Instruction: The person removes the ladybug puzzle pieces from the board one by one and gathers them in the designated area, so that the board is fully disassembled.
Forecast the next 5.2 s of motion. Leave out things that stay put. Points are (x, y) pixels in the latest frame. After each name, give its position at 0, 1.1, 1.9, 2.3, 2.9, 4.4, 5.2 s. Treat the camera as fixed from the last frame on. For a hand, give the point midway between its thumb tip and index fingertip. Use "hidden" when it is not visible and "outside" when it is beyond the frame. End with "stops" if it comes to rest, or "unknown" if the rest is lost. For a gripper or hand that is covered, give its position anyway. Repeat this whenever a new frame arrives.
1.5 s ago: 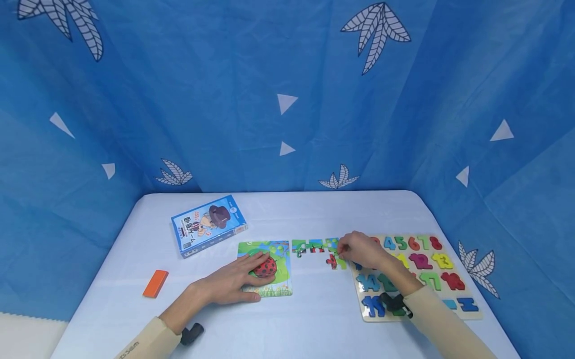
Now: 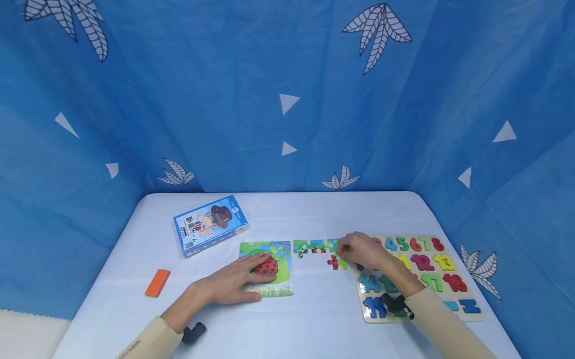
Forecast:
red spotted puzzle center piece: (269, 267) (269, 267) (264, 265) (264, 264) (264, 262) (312, 262) (320, 265)
right hand: (340, 259) (272, 263) (262, 265) (263, 266) (263, 260) (311, 252) (319, 256)

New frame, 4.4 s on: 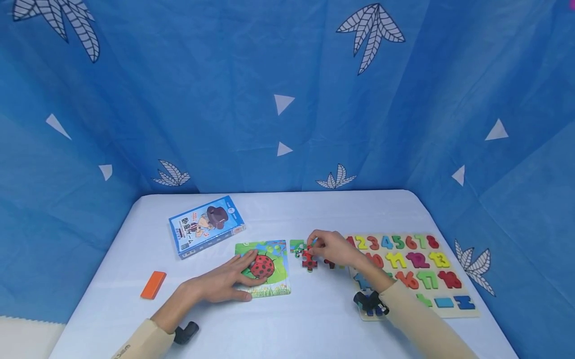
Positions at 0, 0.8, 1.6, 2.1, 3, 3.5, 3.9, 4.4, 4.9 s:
right hand: (308, 252) (316, 256) (314, 258) (315, 258) (287, 261) (265, 274) (254, 276) stops

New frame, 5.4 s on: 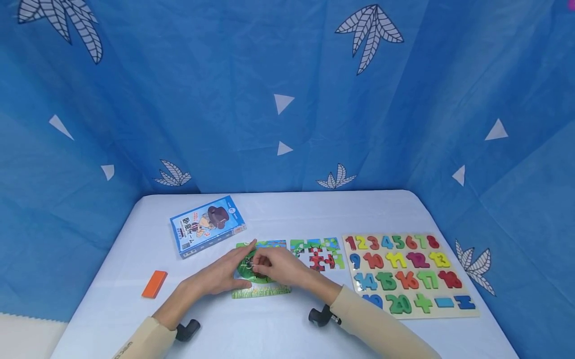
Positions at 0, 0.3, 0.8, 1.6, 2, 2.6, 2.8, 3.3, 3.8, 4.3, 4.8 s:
green puzzle piece with ladybug head: (247, 266) (260, 257) (287, 251) (298, 261) (298, 261) (298, 262) (298, 262) (299, 262) hidden hidden hidden
left hand: (252, 266) (252, 281) (250, 286) (251, 286) (250, 286) (251, 286) (251, 286) (254, 284) (258, 289) stops
right hand: (252, 272) (266, 260) (290, 249) (300, 260) (299, 261) (300, 262) (301, 261) (300, 261) (284, 279) (278, 282) (277, 281)

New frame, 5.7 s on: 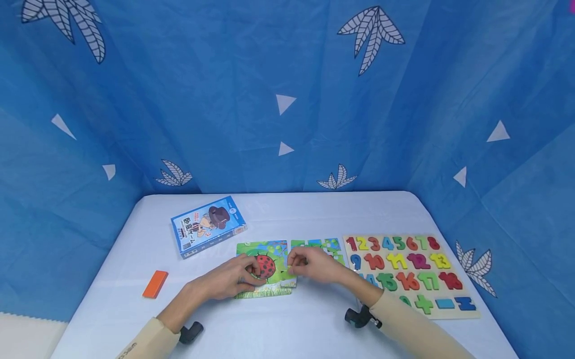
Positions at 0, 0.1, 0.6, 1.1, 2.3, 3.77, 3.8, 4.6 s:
green and white puzzle corner piece: (287, 280) (294, 278) (326, 280) (338, 279) stops
right hand: (288, 273) (294, 271) (324, 273) (336, 271) (339, 274) (333, 272) (332, 271) (272, 285)

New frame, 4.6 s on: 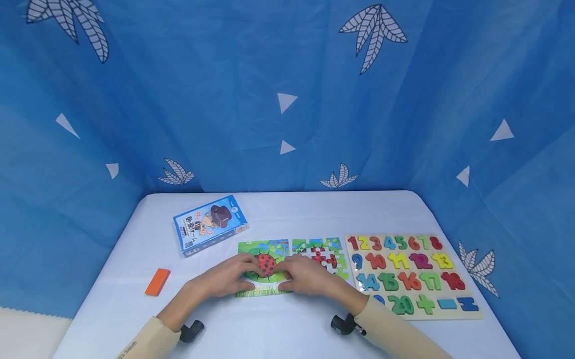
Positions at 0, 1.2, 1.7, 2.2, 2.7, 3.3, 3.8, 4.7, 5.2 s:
grass and ladybug puzzle edge piece: (265, 287) (264, 284) (263, 286) (263, 285) (272, 277) (303, 263) (313, 267) (320, 283) (321, 283)
left hand: (259, 286) (256, 274) unknown
right hand: (273, 284) (265, 288) (265, 288) (267, 286) (277, 277) (307, 264) (318, 267) (322, 279) (321, 281)

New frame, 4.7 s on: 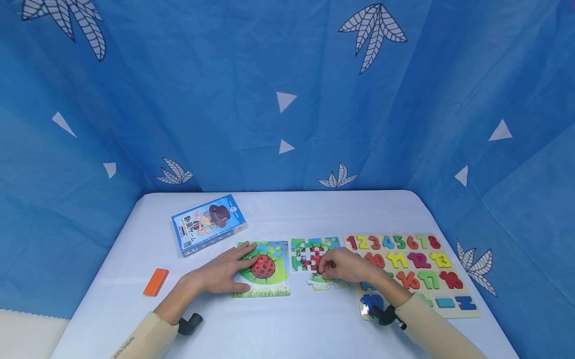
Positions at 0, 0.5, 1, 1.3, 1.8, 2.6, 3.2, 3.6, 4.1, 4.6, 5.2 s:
right hand: (321, 279) (321, 280) (320, 281) (321, 280) (320, 280) (303, 279) (258, 286) (248, 286) (245, 283) (244, 284) (248, 279)

